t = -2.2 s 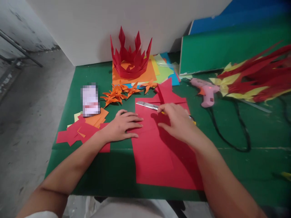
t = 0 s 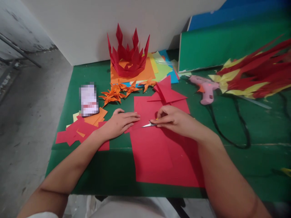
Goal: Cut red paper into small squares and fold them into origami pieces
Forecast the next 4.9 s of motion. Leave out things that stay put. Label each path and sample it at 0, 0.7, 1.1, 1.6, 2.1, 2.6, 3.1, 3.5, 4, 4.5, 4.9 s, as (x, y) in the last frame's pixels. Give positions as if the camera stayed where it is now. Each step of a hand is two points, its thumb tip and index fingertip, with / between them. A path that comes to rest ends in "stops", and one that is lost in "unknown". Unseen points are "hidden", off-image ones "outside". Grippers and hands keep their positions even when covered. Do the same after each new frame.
yellow utility knife: (166, 122) (161, 124) (158, 125) (156, 127) (165, 112) (168, 115) stops
red rectangular paper piece: (152, 150) (152, 150) (152, 150) (152, 150) (152, 150) (152, 150) (152, 150) (151, 146) (151, 144) (150, 144) (146, 121)
folded red paper triangle: (145, 119) (144, 120) (144, 120) (144, 120) (146, 120) (140, 120) (168, 91) stops
small red paper scrap: (130, 130) (129, 130) (129, 130) (130, 130) (135, 129) (134, 129) (117, 123) (99, 146) (86, 135) stops
left hand: (133, 122)/(139, 121) (133, 121)/(141, 121) (133, 122)/(140, 121) (133, 122)/(139, 121) (126, 121)/(140, 126) (129, 124)/(135, 124) (117, 121)/(119, 124) (105, 130)/(110, 131) (135, 134)/(132, 114) (139, 130)/(137, 119) (133, 121)/(127, 109)
right hand: (155, 124)/(150, 124) (153, 126)/(147, 127) (150, 127)/(144, 128) (150, 131)/(145, 131) (160, 112)/(154, 109) (143, 120)/(141, 121) (181, 98)/(174, 93) (147, 142)/(139, 123) (145, 136)/(136, 119) (145, 127)/(137, 116) (154, 112)/(152, 101)

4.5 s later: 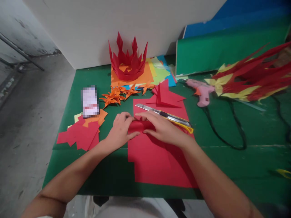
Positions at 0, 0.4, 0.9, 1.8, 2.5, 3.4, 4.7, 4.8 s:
red rectangular paper piece: (148, 144) (144, 122) (140, 120) (143, 110) (142, 112) (147, 113) (150, 109) (150, 109)
left hand: (138, 131)/(136, 120) (133, 122)/(127, 110) (129, 118)/(126, 111) (134, 124)/(136, 114) (133, 121)/(126, 110) (137, 124)/(131, 116) (136, 127)/(139, 121) (138, 129)/(140, 120)
right hand: (144, 128)/(136, 118) (152, 114)/(150, 103) (155, 111)/(152, 101) (140, 122)/(142, 124) (143, 115)/(152, 111) (138, 119)/(139, 113) (143, 113)/(146, 111) (143, 112)/(146, 110)

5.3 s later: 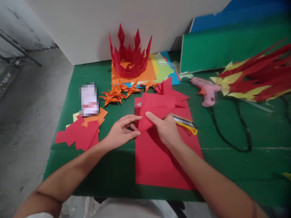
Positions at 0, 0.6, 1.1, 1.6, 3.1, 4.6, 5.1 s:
red rectangular paper piece: (154, 109) (144, 105) (141, 104) (135, 103) (132, 102) (135, 103) (141, 106)
left hand: (141, 133)/(143, 119) (137, 125)/(135, 111) (136, 123)/(135, 114) (134, 120)/(131, 109) (136, 123)/(131, 109) (138, 126)/(132, 110) (139, 130)/(138, 113)
right hand: (146, 111)/(149, 112) (139, 119)/(143, 123) (136, 123)/(143, 129) (133, 126)/(139, 134) (133, 129)/(140, 136) (133, 132)/(138, 138) (136, 124)/(140, 128)

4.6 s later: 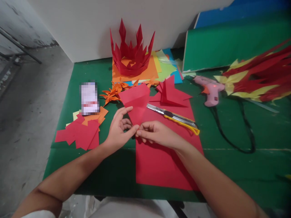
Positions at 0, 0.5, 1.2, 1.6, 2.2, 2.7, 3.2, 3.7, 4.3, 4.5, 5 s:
red rectangular paper piece: (136, 102) (142, 105) (150, 106) (150, 106) (152, 107) (153, 105) (144, 129) stops
left hand: (138, 125)/(133, 109) (140, 130)/(139, 112) (139, 132)/(142, 112) (139, 132)/(142, 112) (141, 133)/(142, 111) (135, 124)/(131, 117) (124, 115)/(129, 118) (125, 118)/(131, 116) (131, 121)/(130, 109) (130, 121)/(132, 110) (129, 122)/(133, 112)
right hand: (134, 132)/(139, 138) (137, 124)/(141, 128) (137, 124)/(149, 132) (137, 125)/(148, 132) (154, 109)/(162, 117) (165, 104)/(173, 109) (159, 126)/(152, 130) (150, 143)/(149, 134) (142, 121)/(133, 112) (148, 120)/(137, 115) (163, 123)/(154, 127)

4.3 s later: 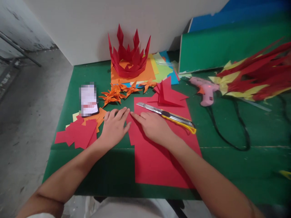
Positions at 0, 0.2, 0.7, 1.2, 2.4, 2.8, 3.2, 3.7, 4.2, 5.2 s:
red rectangular paper piece: (141, 130) (141, 130) (142, 129) (142, 129) (141, 128) (140, 126) (140, 125) stops
left hand: (129, 121)/(129, 110) (129, 121)/(130, 111) (128, 122)/(132, 113) (129, 124)/(138, 118) (134, 124)/(136, 120) (133, 122)/(138, 121) (134, 122)/(137, 123) (135, 125)/(132, 127) (132, 123)/(131, 124) (131, 122)/(140, 123)
right hand: (140, 121)/(131, 113) (146, 120)/(135, 116) (161, 123)/(152, 127) unknown

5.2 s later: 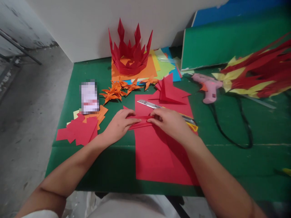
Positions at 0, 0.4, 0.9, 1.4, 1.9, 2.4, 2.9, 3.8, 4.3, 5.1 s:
red rectangular paper piece: (142, 121) (142, 122) (142, 121) (142, 121) (142, 121) (142, 121) (142, 121) (139, 121) (137, 121) (133, 122)
left hand: (132, 120)/(141, 121) (129, 120)/(142, 120) (132, 120)/(141, 121) (132, 121)/(141, 120) (132, 122)/(142, 121) (131, 122)/(144, 123) (131, 122)/(144, 123) (134, 123)/(142, 122) (136, 125)/(142, 124) (126, 121)/(140, 120)
right hand: (149, 118)/(152, 119) (151, 119)/(153, 118) (154, 120)/(158, 118) (155, 120)/(159, 119) (155, 121)/(158, 119) (154, 121)/(158, 120) (149, 123)/(152, 124) (141, 123)/(146, 122) (136, 124)/(143, 122) (136, 127)/(132, 125)

